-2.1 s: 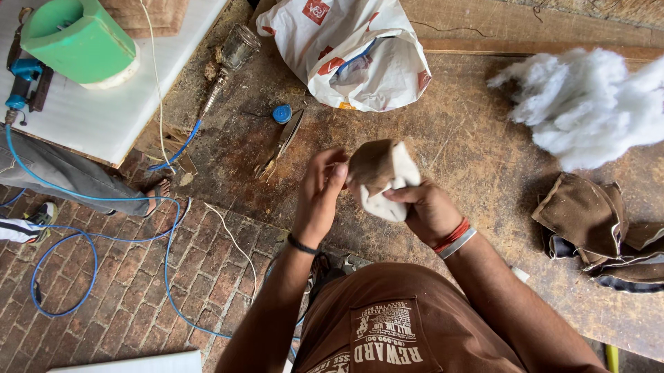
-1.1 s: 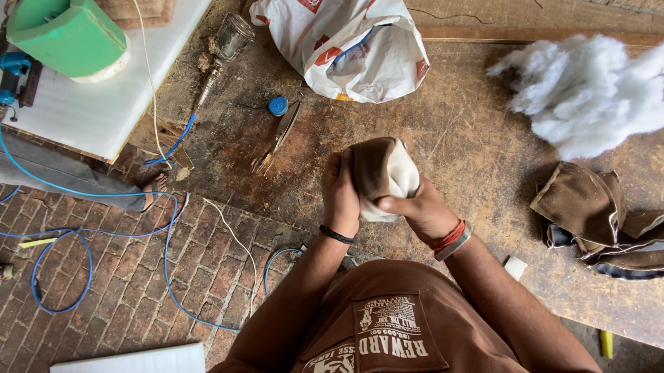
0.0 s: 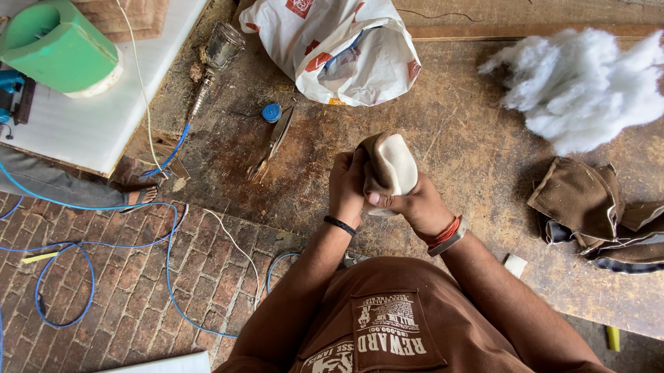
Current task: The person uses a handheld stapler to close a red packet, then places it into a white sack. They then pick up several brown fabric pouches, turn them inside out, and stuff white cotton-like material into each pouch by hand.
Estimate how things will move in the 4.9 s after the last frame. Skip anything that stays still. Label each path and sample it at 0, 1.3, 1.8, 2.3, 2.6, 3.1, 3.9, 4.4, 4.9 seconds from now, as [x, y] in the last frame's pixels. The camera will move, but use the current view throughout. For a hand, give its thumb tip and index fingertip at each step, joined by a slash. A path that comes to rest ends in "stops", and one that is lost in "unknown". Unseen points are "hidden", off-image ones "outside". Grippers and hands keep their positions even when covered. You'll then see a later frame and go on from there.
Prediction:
brown and white fabric pouch: [389, 171] [386, 183] [386, 182] [375, 171] [361, 177] [363, 204] [350, 210] [357, 183] [354, 150]
left hand: [356, 150]/[364, 157] [366, 140]/[372, 152] [347, 149]/[350, 146] [343, 193]/[338, 194] [326, 186]/[324, 193] [323, 168]/[342, 184] [308, 161]/[328, 185] [282, 170]/[293, 170] [339, 199]/[311, 184]
right hand: [375, 199]/[375, 170] [390, 201]/[377, 176] [379, 209]/[374, 189] [448, 177]/[403, 171] [397, 187]/[385, 191] [369, 202]/[363, 198] [376, 222]/[350, 228] [344, 240]/[342, 216] [342, 227]/[342, 180]

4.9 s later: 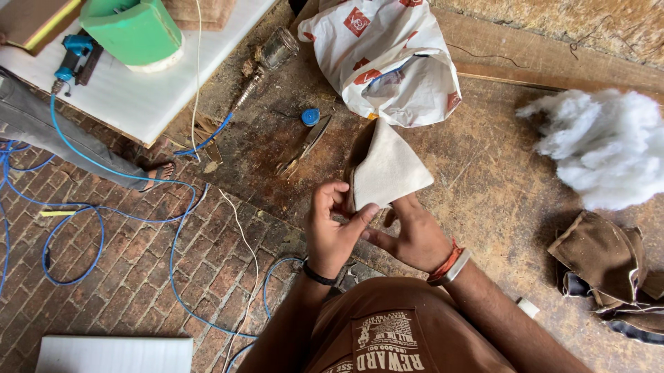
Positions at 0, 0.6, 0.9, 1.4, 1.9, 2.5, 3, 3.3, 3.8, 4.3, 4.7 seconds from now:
brown and white fabric pouch: [386, 169] [371, 202] [375, 214] [374, 221] [381, 199] [394, 181] stops
brown and white fabric pouch: [594, 255] [594, 255] [594, 255] [594, 255] [594, 255] [612, 274] [553, 262] [448, 234] [450, 205] [423, 190] [423, 189]
left hand: [372, 210]/[347, 190] [322, 175]/[341, 166] [333, 185]/[343, 175] [324, 192]/[344, 190] [343, 180]/[347, 174] [435, 260]/[435, 256] [446, 281]/[446, 282] [468, 260]/[462, 253] [439, 230]/[436, 214] [425, 212]/[420, 208] [378, 190]/[389, 177]
right hand: [367, 237]/[376, 193] [391, 226]/[384, 208] [389, 228]/[378, 227] [396, 233]/[384, 215] [448, 224]/[440, 211] [616, 326]/[657, 320] [564, 275]/[553, 267] [476, 273]/[471, 266] [445, 259]/[444, 253] [433, 219]/[439, 193] [444, 194]/[434, 190]

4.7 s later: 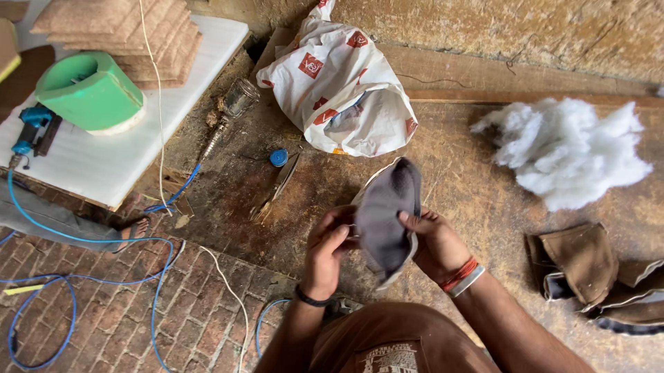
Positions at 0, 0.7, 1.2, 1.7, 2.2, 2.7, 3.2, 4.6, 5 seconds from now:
brown and white fabric pouch: [387, 219] [345, 220] [349, 238] [355, 241] [359, 235] [350, 226] [340, 217] [320, 280] [348, 275]
left hand: [342, 228]/[351, 213] [362, 245]/[355, 237] [370, 252]/[362, 248] [345, 235]/[338, 241] [347, 234]/[343, 235] [356, 227]/[349, 224] [373, 235]/[368, 236] [299, 271]/[299, 272] [348, 266]/[347, 259]
right hand: [407, 220]/[397, 218] [361, 234]/[357, 227] [364, 245]/[362, 239] [377, 233]/[377, 233] [384, 230]/[376, 231] [367, 244]/[359, 228] [364, 215]/[354, 219] [319, 250]/[320, 248] [391, 264]/[371, 256]

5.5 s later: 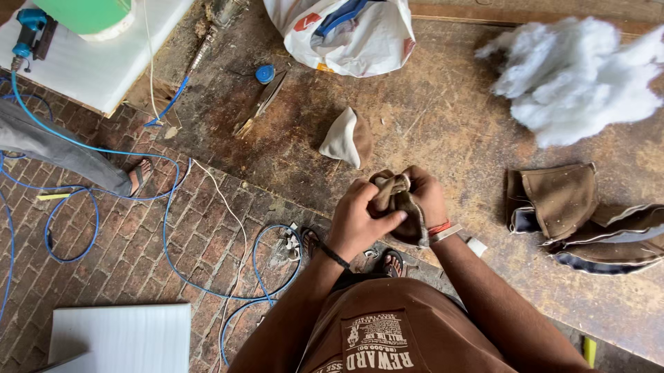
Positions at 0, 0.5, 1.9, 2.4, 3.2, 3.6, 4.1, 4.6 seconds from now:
brown and white fabric pouch: [398, 205] [390, 204] [343, 192] [333, 192] [331, 201] [354, 208] [379, 184] [367, 177]
left hand: [399, 215]/[380, 203] [377, 212]/[375, 213] [335, 202]/[333, 205] [326, 192]/[316, 200] [324, 174]/[332, 175] [356, 171]/[362, 178] [357, 188]/[375, 174] [358, 176]/[363, 167]
right hand: [390, 187]/[401, 187] [396, 210]/[398, 200] [343, 209]/[354, 204] [339, 196]/[346, 181] [346, 196]/[332, 192] [369, 213]/[345, 210] [373, 191]/[372, 185] [378, 183]/[365, 168]

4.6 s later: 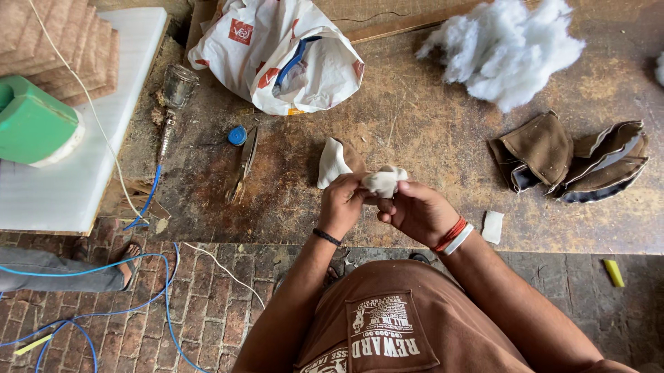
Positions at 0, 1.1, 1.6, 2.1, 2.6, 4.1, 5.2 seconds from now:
brown and white fabric pouch: [383, 183] [361, 181] [365, 195] [367, 200] [366, 207] [401, 159] [392, 178]
left hand: [370, 187]/[372, 178] [331, 160]/[336, 163] [348, 158]/[338, 168] [348, 166]/[339, 172] [351, 162]/[341, 169] [369, 188]/[359, 167] [361, 165]/[364, 163]
right hand: [403, 182]/[380, 175] [383, 204]/[371, 192] [374, 209]/[368, 208] [380, 213]/[372, 220] [373, 228]/[372, 238] [405, 163]/[397, 148] [398, 167]/[374, 162]

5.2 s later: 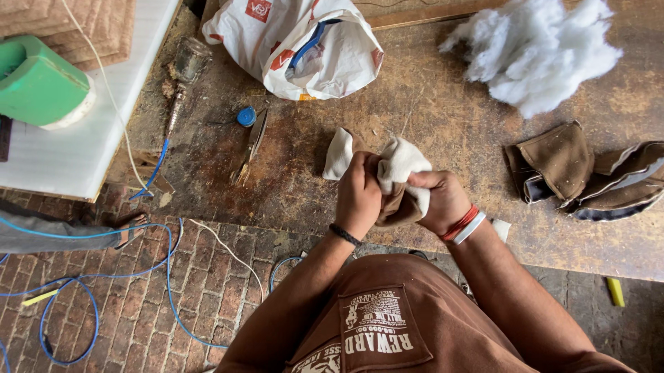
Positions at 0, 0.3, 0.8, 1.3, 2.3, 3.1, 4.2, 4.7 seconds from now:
brown and white fabric pouch: [400, 181] [395, 179] [395, 189] [401, 177] [403, 189] [416, 188] [402, 198] [387, 169]
left hand: [369, 164]/[373, 162] [361, 163]/[362, 160] [373, 168]/[370, 159] [374, 161]/[374, 165] [381, 155]/[382, 162] [390, 152]/[386, 154] [382, 158]/[384, 163] [342, 183]/[336, 173]
right hand: [408, 172]/[383, 163] [396, 170]/[386, 170] [401, 168]/[376, 175] [390, 178]/[390, 180] [414, 185]/[390, 170] [445, 171]/[406, 159] [405, 200]/[390, 185] [400, 211]/[414, 171]

